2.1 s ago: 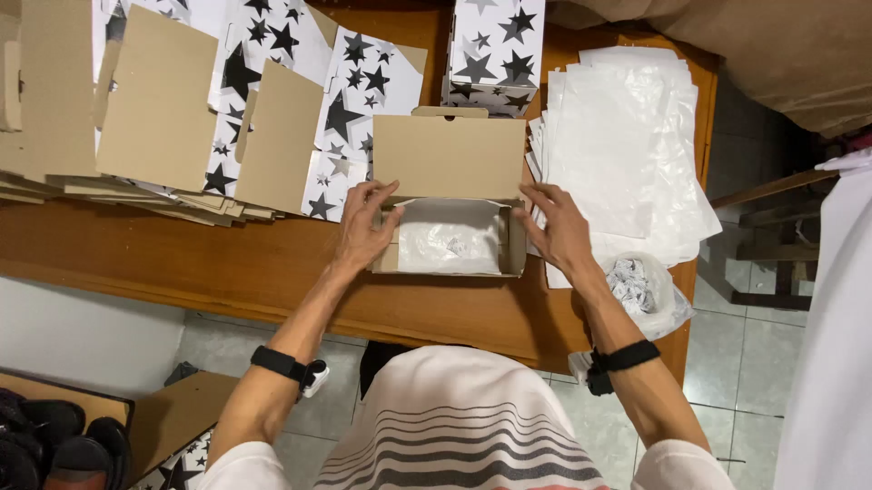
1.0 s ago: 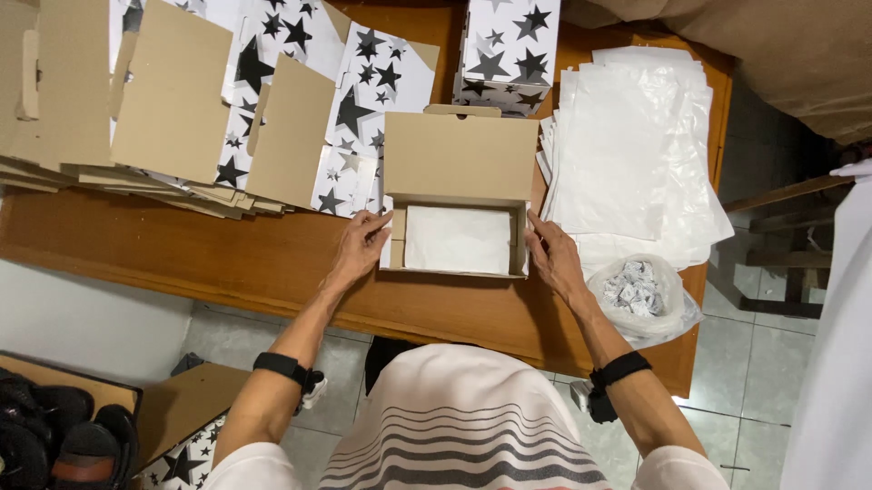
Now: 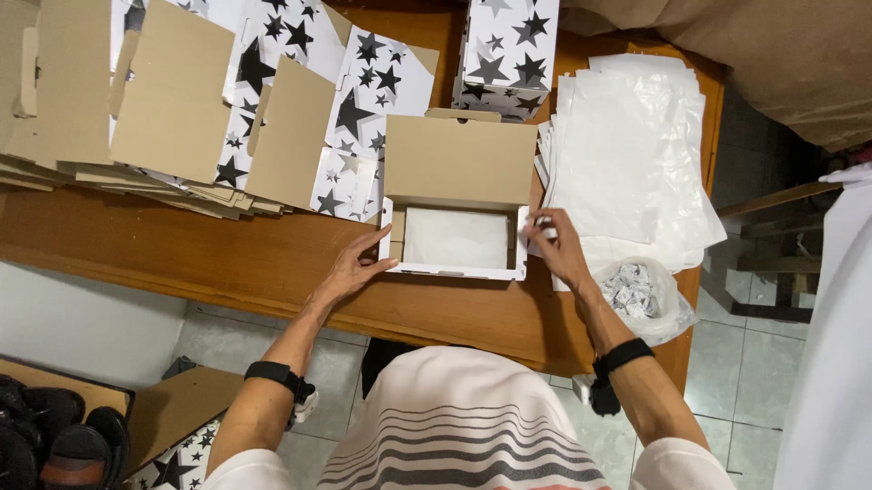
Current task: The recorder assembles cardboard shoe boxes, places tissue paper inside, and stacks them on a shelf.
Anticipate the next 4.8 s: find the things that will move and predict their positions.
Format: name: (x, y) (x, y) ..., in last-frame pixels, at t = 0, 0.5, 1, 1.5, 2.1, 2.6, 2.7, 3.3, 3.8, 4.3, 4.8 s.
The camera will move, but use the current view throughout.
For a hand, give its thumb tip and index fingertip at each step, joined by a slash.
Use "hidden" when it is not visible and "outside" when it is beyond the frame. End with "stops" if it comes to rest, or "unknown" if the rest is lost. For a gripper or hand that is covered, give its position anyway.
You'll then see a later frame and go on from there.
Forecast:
star-patterned shoe box: (456, 227) (452, 227) (454, 240) (453, 236) (454, 240) (453, 238) (453, 239) (451, 245) (452, 252) (262, 289) outside
left hand: (394, 263)/(389, 228) (392, 264)/(364, 211) (414, 292)/(415, 247) (425, 277)/(433, 253) (422, 283)/(435, 260) (432, 288)/(436, 259) (433, 287)/(435, 259) (433, 285)/(441, 262) (421, 285)/(378, 242) (265, 359)/(227, 324) outside
right hand: (523, 236)/(529, 216) (525, 212)/(526, 191) (490, 269)/(491, 248) (480, 279)/(470, 259) (482, 283)/(468, 263) (460, 285)/(460, 273) (459, 285)/(461, 274) (485, 246)/(508, 213) (499, 273)/(503, 248) (360, 356)/(352, 278) outside

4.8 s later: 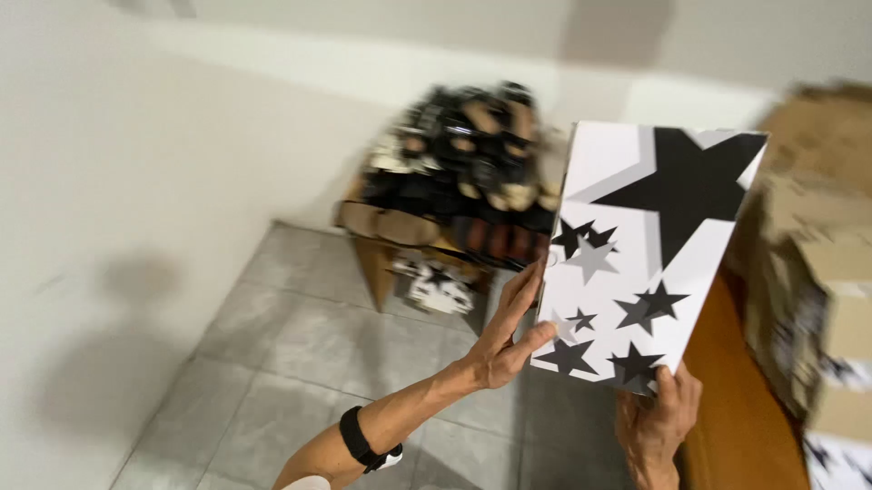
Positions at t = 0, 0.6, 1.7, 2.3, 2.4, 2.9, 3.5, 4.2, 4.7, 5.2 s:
star-patterned shoe box: (638, 252) (274, 40) outside outside outside outside hidden hidden hidden hidden
left hand: (550, 332)/(542, 265) (269, 204)/(178, 115) outside outside outside outside (126, 3)/outside (340, 337)/(354, 336) (503, 419)/(524, 420) (812, 470)/(851, 459)
right hand: (623, 373)/(661, 360) (329, 185)/(347, 147) outside outside outside outside outside (401, 394)/(421, 385) outside outside

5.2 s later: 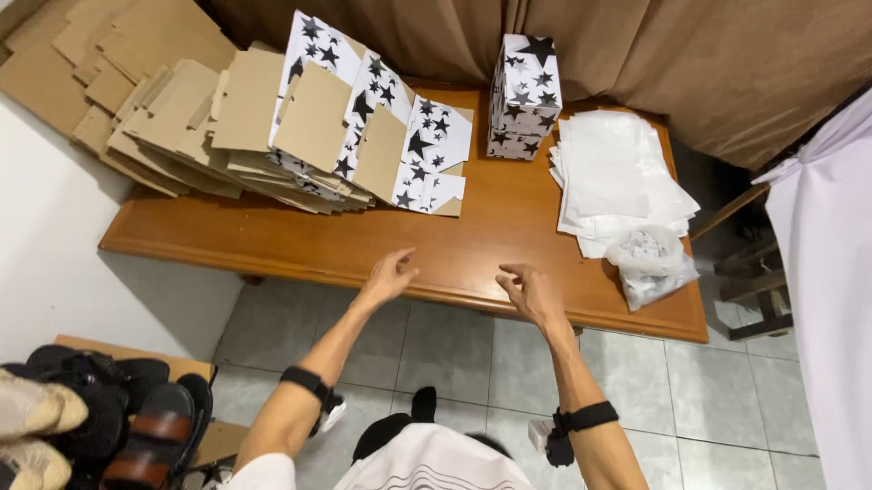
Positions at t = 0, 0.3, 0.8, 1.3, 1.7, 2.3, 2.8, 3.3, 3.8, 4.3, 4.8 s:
star-patterned shoe box: (413, 155) (413, 155) (414, 157) (419, 153) (425, 130) (451, 139) (498, 183) (482, 201) (470, 204) stops
left hand: (418, 273)/(412, 250) (422, 217)/(411, 201) (411, 201)/(397, 190) (414, 204)/(396, 198) (443, 150)/(410, 154) (458, 121)/(453, 111) (486, 155)/(492, 154) (461, 179)/(461, 151) (413, 197)/(408, 196) (441, 220)/(441, 210) (443, 210)/(432, 192)
right hand: (499, 277)/(504, 266) (480, 229)/(483, 226) (462, 194)/(467, 193) (448, 166)/(444, 178) (452, 145)/(450, 154) (473, 162)/(489, 132) (504, 215)/(516, 224) (484, 217)/(496, 218) (495, 214)/(504, 206) (500, 220)/(503, 206) (530, 201)/(545, 197)

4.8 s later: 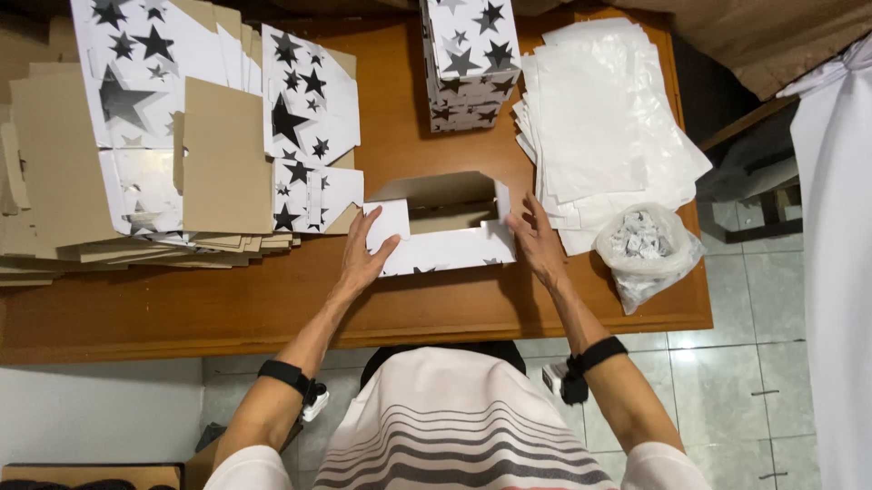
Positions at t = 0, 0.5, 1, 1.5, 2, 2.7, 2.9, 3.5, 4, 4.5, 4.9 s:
star-patterned shoe box: (440, 231) (439, 234) (441, 235) (442, 239) (440, 243) (446, 241) (443, 239) (446, 220) stops
white tissue paper sheet: (589, 120) (589, 120) (589, 120) (589, 120) (589, 120) (589, 120) (589, 120) (589, 120) (592, 128) (589, 136) (471, 190)
left hand: (399, 240)/(381, 209) (405, 240)/(377, 209) (398, 231)/(368, 197) (404, 240)/(384, 216) (390, 229)/(362, 203) (358, 255)/(360, 228) (359, 261)/(361, 251) (371, 251)/(367, 233) (374, 251)/(369, 236) (385, 196)/(378, 190) (433, 222)/(401, 175)
right hand: (509, 217)/(530, 194) (477, 239)/(505, 207) (492, 225)/(519, 191) (477, 229)/(498, 211) (489, 219)/(510, 186) (546, 198)/(523, 213) (531, 217)/(526, 219) (527, 227)/(525, 222) (576, 193)/(575, 174) (541, 210)/(539, 183) (445, 263)/(442, 255)

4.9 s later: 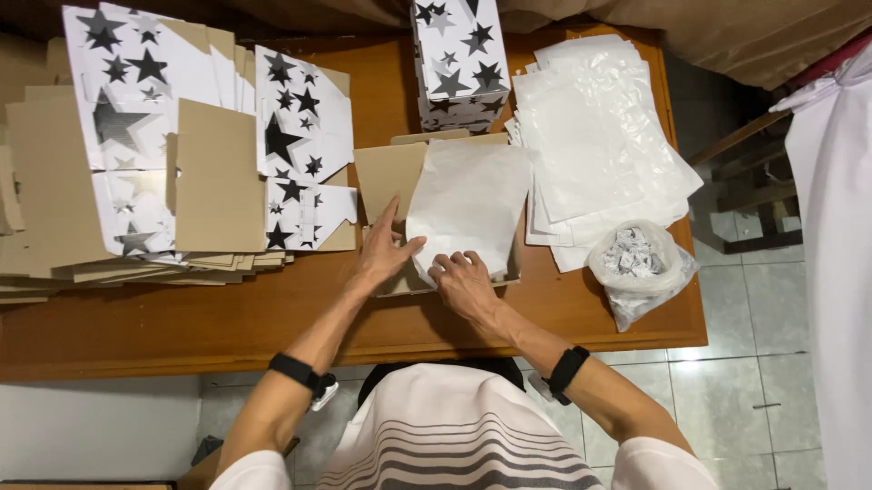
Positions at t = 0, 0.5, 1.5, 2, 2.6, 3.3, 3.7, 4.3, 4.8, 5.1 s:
star-patterned shoe box: (439, 238) (442, 243) (442, 242) (447, 237) (456, 234) (446, 238) stops
white tissue paper sheet: (466, 211) (455, 225) (445, 240) (461, 218) (461, 218) (456, 222) (447, 237) (449, 256) stops
small white silica gel packet: hidden hidden hidden hidden (645, 255) (432, 267) (432, 267) hidden hidden hidden
left hand: (429, 244)/(397, 197) (414, 246)/(416, 214) (413, 244)/(403, 216) (403, 241)/(397, 202) (424, 236)/(417, 203) (423, 221)/(389, 169) (406, 224)/(387, 182) (415, 276)/(432, 275) (415, 260)/(420, 248) (369, 257)/(366, 240)
right hand: (442, 283)/(438, 276) (450, 291)/(443, 291) (483, 233)/(488, 213) (507, 213)/(524, 196) (649, 263)/(646, 250) (503, 206)/(522, 177) (496, 219)/(493, 211) (458, 270)/(453, 272) (501, 241)/(498, 226) (521, 252)/(520, 231)

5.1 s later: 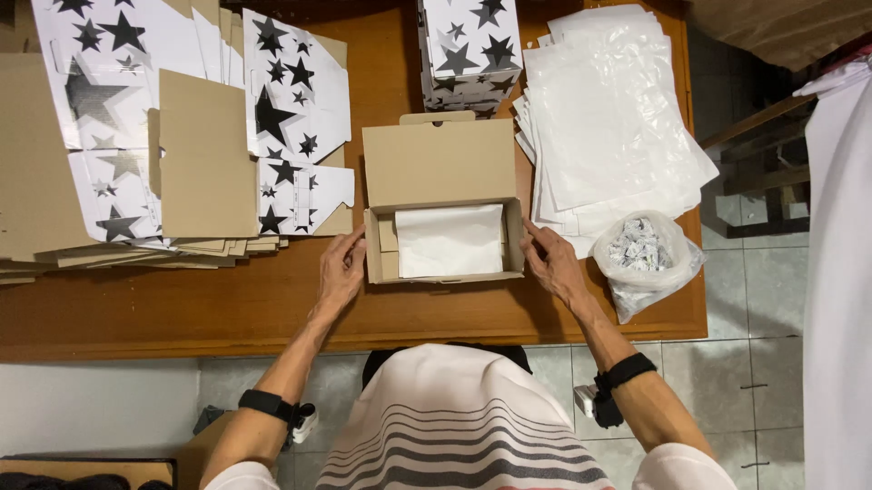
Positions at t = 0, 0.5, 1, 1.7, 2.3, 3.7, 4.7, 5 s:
left hand: (365, 243)/(362, 224) (377, 256)/(381, 246) (391, 277)/(385, 236) (389, 266)/(362, 217) (411, 290)/(409, 244) (406, 259)/(423, 244) (427, 287)/(433, 258) (427, 284)/(432, 257)
right hand: (523, 241)/(523, 218) (530, 259)/(511, 239) (510, 268)/(514, 240) (522, 209)/(518, 188) (475, 288)/(469, 246) (488, 255)/(499, 222) (454, 291)/(439, 276) (455, 289)/(438, 276)

